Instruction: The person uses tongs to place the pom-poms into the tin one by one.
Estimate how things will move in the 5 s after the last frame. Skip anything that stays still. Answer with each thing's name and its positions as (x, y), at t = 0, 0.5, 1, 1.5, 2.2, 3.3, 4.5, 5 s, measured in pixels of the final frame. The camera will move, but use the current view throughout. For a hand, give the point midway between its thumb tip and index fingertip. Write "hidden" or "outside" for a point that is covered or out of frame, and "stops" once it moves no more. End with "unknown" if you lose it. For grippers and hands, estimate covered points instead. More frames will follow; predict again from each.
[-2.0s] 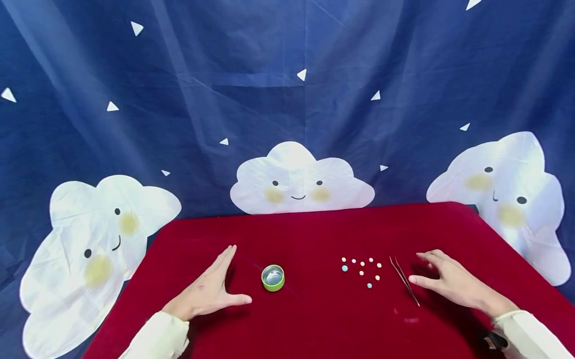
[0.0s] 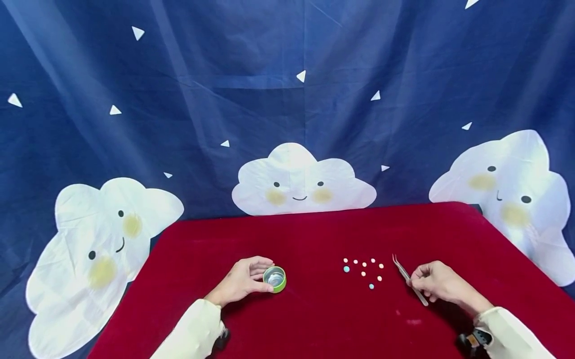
metal tweezers: (409, 279) (408, 272) (409, 264) (401, 264) (388, 261) (374, 263) (369, 261) (361, 256)
right hand: (414, 289) (412, 281) (408, 267) (403, 269) (388, 265) (374, 268) (369, 265) (362, 261)

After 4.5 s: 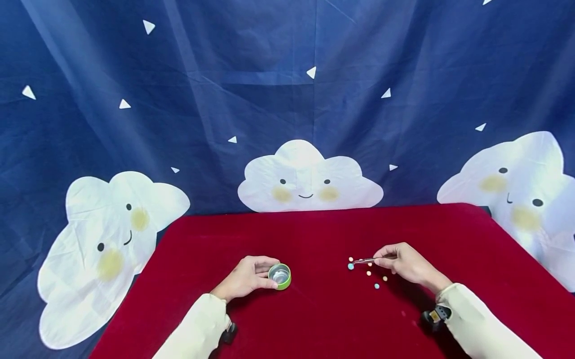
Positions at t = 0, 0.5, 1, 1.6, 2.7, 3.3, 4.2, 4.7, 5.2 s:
metal tweezers: (375, 260) (367, 255) (354, 253) (337, 254) (306, 264) (306, 268) (324, 261) (335, 257) (348, 256)
light blue pom-pom: (350, 266) (343, 262) (328, 260) (313, 262) (281, 273) (276, 276) stops
right hand: (374, 265) (368, 260) (354, 257) (337, 257) (308, 267) (309, 271) (323, 266) (335, 262) (348, 261)

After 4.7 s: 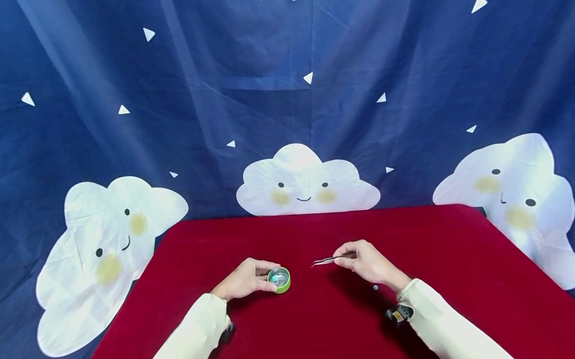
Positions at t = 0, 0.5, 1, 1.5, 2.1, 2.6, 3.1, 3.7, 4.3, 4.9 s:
metal tweezers: (334, 258) (347, 257) (360, 256) (372, 253) (373, 254) (371, 256) (363, 254) (349, 253) (337, 256) (320, 261)
pale yellow pom-pom: (350, 261) (350, 261) (350, 261) (350, 261) (350, 261) (349, 261) (341, 259) (327, 260) (313, 264) (297, 271)
right hand: (334, 264) (347, 262) (361, 261) (372, 259) (373, 260) (372, 260) (364, 257) (351, 257) (338, 259) (319, 265)

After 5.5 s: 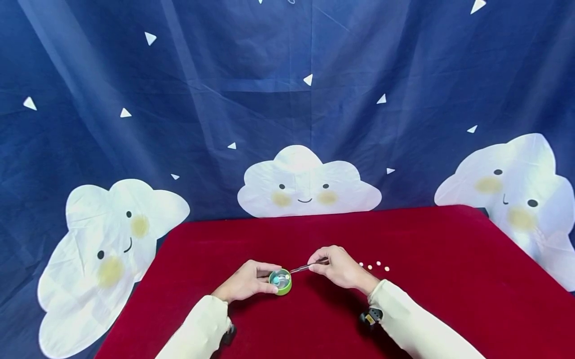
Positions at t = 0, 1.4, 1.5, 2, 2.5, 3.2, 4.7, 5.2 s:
metal tweezers: (307, 266) (339, 259) (342, 259) (354, 259) (367, 259) (382, 258) (374, 258) (361, 258)
pale pink pom-pom: (361, 264) (361, 264) (361, 264) (361, 264) (361, 264) (361, 264) (353, 264) (339, 264)
right hand: (309, 270) (339, 264) (342, 264) (355, 264) (368, 264) (381, 264) (374, 263) (362, 262)

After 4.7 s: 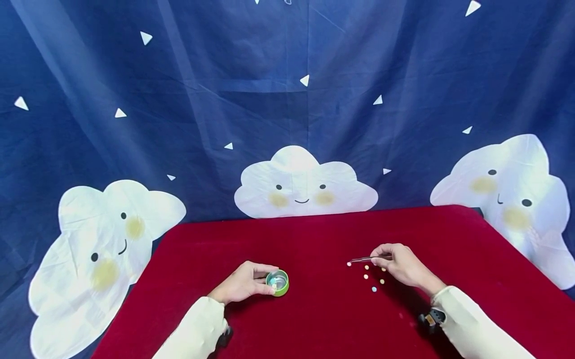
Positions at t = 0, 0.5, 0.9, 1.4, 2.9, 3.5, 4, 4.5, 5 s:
metal tweezers: (371, 258) (358, 258) (348, 258) (337, 257) (306, 267) (312, 267) (327, 264) (343, 262) (354, 260)
pale pink pom-pom: (349, 264) (336, 265) (326, 264) (315, 265) (286, 277) (279, 285) stops
right hand: (371, 263) (359, 263) (348, 262) (338, 262) (306, 271) (311, 271) (328, 269) (344, 266) (355, 265)

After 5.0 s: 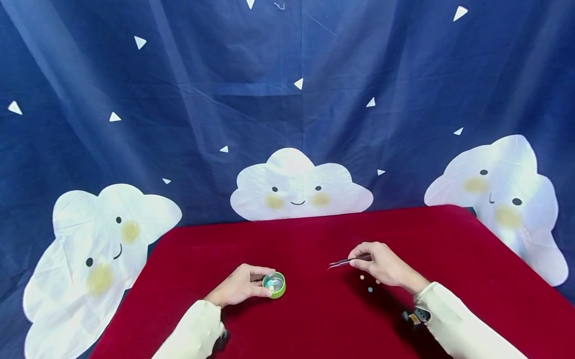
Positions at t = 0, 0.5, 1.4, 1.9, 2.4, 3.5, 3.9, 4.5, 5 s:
metal tweezers: (349, 260) (362, 261) (381, 265) (384, 269) (384, 269) (359, 261) (349, 260) (334, 259) (320, 261)
pale yellow pom-pom: (362, 277) (362, 277) (362, 277) (362, 277) (363, 277) (337, 270) (327, 269) (312, 269) (299, 271)
right hand: (351, 265) (363, 266) (380, 271) (384, 274) (384, 275) (360, 265) (349, 264) (335, 263) (320, 265)

